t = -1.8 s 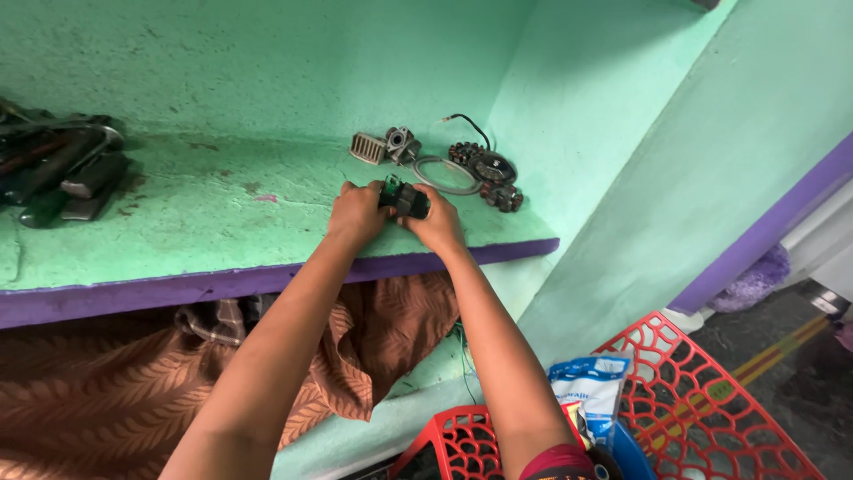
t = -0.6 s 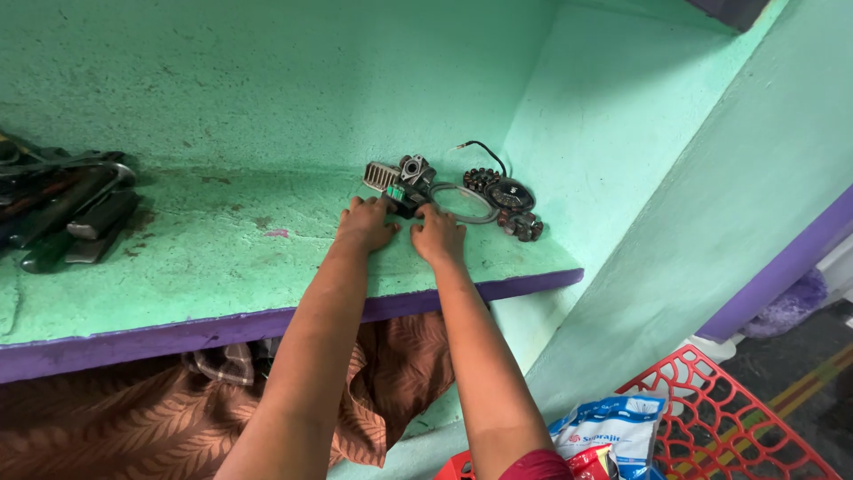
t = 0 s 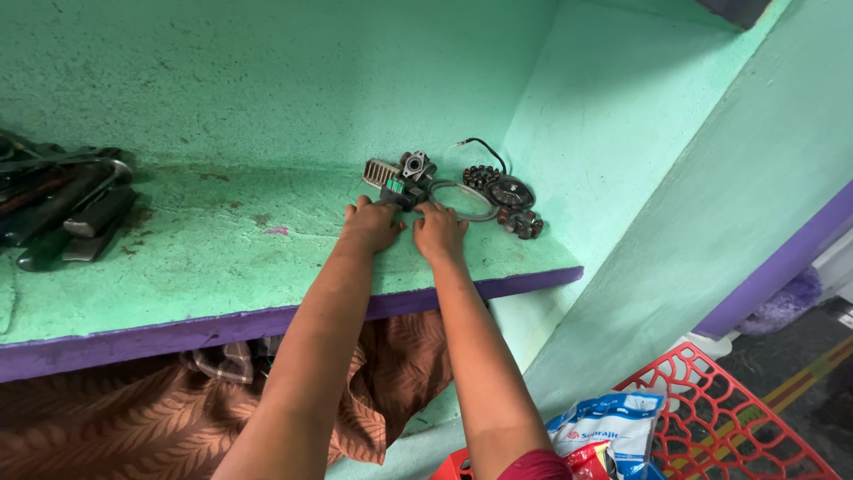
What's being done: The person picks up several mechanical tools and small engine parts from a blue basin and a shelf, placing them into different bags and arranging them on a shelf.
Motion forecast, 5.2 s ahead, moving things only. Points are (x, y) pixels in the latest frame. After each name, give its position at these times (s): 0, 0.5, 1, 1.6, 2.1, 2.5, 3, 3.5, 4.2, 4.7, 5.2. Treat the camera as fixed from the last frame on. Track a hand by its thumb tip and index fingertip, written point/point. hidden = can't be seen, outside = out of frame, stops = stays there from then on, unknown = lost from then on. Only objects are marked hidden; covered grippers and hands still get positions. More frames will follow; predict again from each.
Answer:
round metal cutting disc: hidden outside outside outside (630, 479) outside outside (568, 476) (594, 467) (583, 433) (530, 341)
left hand: (402, 227)/(398, 208) (459, 254)/(454, 231) (545, 408)/(551, 401) outside/(574, 476) outside outside (571, 477)/(557, 460) (557, 461)/(556, 460) (567, 457)/(569, 450) (565, 430)/(561, 411) (509, 347)/(504, 326)
right hand: (422, 222)/(420, 211) (466, 249)/(468, 233) (561, 413)/(569, 406) outside (602, 479)/(620, 470) outside outside outside outside/(610, 473) (598, 447)/(603, 434) (556, 353)/(557, 333)

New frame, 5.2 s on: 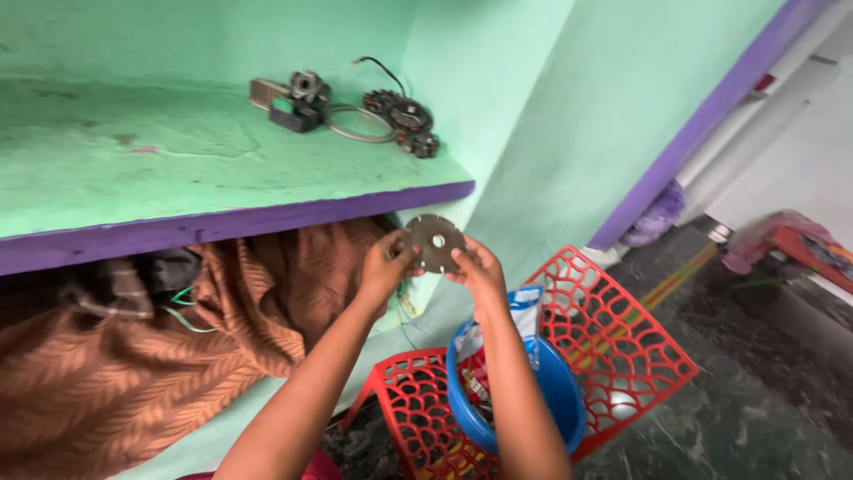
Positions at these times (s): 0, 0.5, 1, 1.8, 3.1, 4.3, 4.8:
round metal cutting disc: (435, 243) (305, 173) (218, 144) (214, 120) (231, 118) stops
left hand: (416, 249)/(413, 234) (283, 182)/(260, 153) (194, 152)/(172, 127) (209, 140)/(181, 115) (203, 132)/(218, 120) (318, 182)/(314, 156) (439, 227)/(433, 203)
right hand: (457, 252)/(459, 238) (332, 203)/(339, 173) (247, 175)/(255, 147) (230, 143)/(235, 130) (260, 135)/(253, 126) (329, 176)/(325, 150) (444, 226)/(443, 200)

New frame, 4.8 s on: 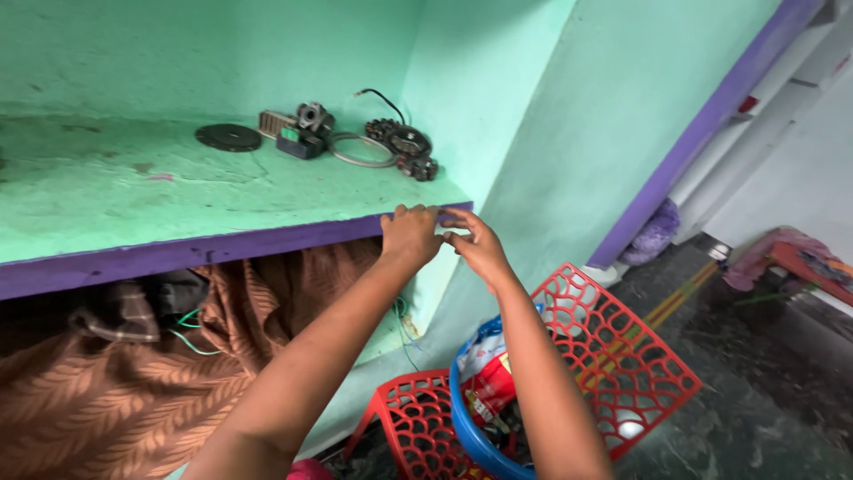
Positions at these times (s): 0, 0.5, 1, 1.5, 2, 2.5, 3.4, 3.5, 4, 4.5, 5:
bunch of small steel wrenches: hidden (522, 428) (522, 428) (522, 428) (527, 425) (522, 413) (520, 409) (520, 408) (497, 426) (514, 388) (512, 375)
left hand: (443, 238)/(435, 215) (514, 301)/(509, 278) (522, 349)/(514, 331) (473, 412)/(474, 408) (478, 412)/(475, 410) (478, 418)/(474, 418) (476, 418)/(471, 421) (475, 418)/(471, 419) (474, 414)/(473, 412) (491, 388)/(486, 375) (502, 373)/(496, 368)
right hand: (447, 238)/(445, 212) (519, 299)/(516, 278) (523, 347)/(521, 331) (489, 430)/(488, 417) (488, 428)/(491, 415) (504, 431)/(514, 412) (507, 460)/(511, 425) (508, 465)/(509, 428) (487, 451)/(495, 437) (511, 383)/(503, 397) (509, 370)/(504, 375)

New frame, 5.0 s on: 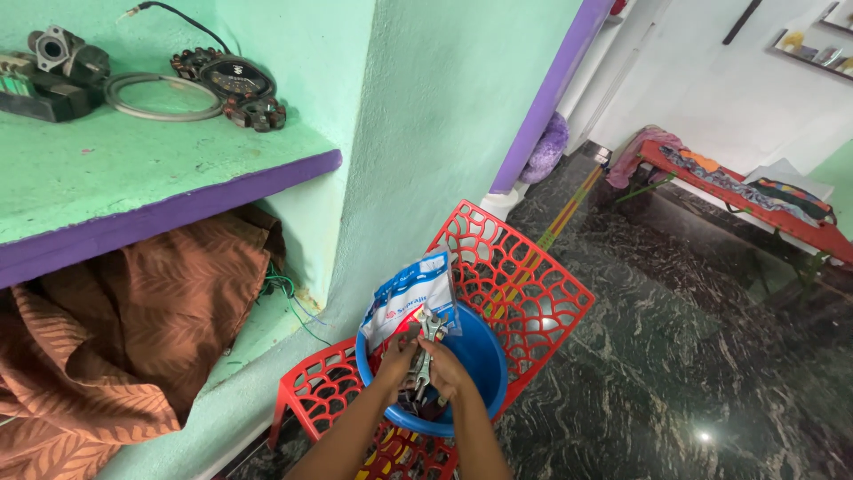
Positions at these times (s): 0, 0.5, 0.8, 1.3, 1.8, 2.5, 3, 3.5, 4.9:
bunch of small steel wrenches: (425, 341) (420, 340) (405, 333) (354, 302) (158, 267) outside outside outside outside
left hand: (415, 340)/(410, 334) (405, 328)/(410, 328) (398, 326)/(390, 318) (348, 312)/(333, 285) (142, 292)/(117, 246) outside unknown
right hand: (421, 336)/(419, 338) (413, 336)/(405, 338) (405, 328)/(399, 320) (353, 302)/(346, 302) (171, 259)/(159, 253) outside outside outside outside

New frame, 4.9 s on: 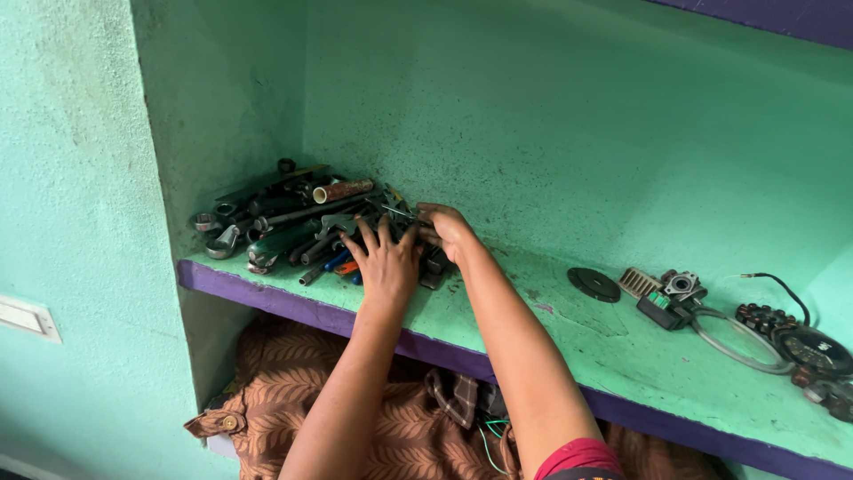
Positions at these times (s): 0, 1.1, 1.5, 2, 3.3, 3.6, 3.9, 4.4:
bunch of small steel wrenches: (408, 217) (423, 229) (423, 229) (423, 229) hidden hidden hidden hidden
left hand: (417, 251)/(410, 227) (442, 270)/(448, 244) (538, 316)/(529, 288) (729, 431)/(720, 383) outside outside outside outside
right hand: (424, 215)/(417, 206) (459, 261)/(450, 248) (550, 316)/(541, 292) (743, 429)/(732, 395) outside outside outside outside

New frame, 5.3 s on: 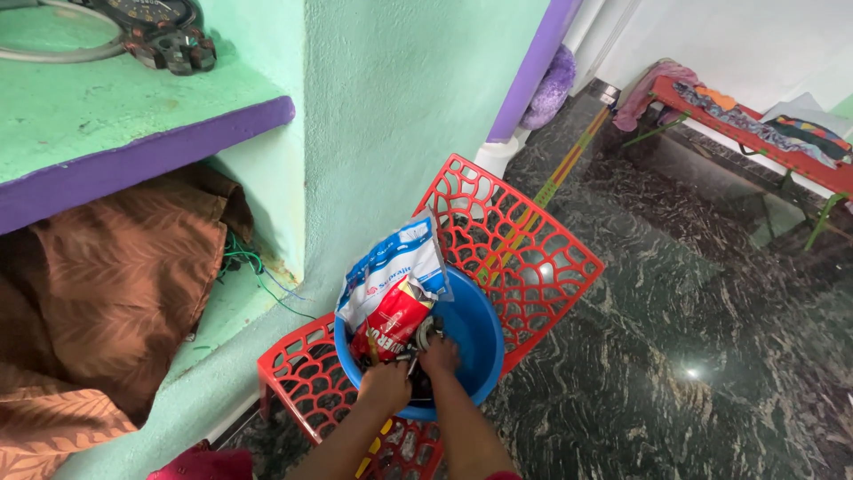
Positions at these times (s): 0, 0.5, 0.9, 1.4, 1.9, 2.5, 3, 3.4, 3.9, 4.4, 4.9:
curved brown brake shoe: (405, 360) (388, 337) (390, 334) (391, 335) (391, 334) (395, 329) (399, 302) (361, 290) (231, 267) outside outside
curved brown brake shoe: (429, 329) (429, 329) (429, 329) (438, 333) (441, 344) (438, 343) (421, 311) (373, 314) (212, 318) outside outside
left hand: (407, 382)/(399, 373) (407, 345)/(386, 338) (401, 341)/(388, 339) (401, 343)/(389, 345) (402, 340)/(391, 340) (402, 332)/(390, 319) (406, 322)/(406, 304) (374, 318)/(363, 297) (259, 316)/(236, 280) outside outside
right hand: (415, 353)/(428, 334) (400, 346)/(392, 345) (423, 340)/(452, 308) (432, 342)/(443, 334) (435, 346)/(438, 361) (450, 337)/(459, 329) (425, 318)/(435, 293) (399, 324)/(398, 281) (284, 316)/(286, 252) (26, 312)/(62, 233) outside

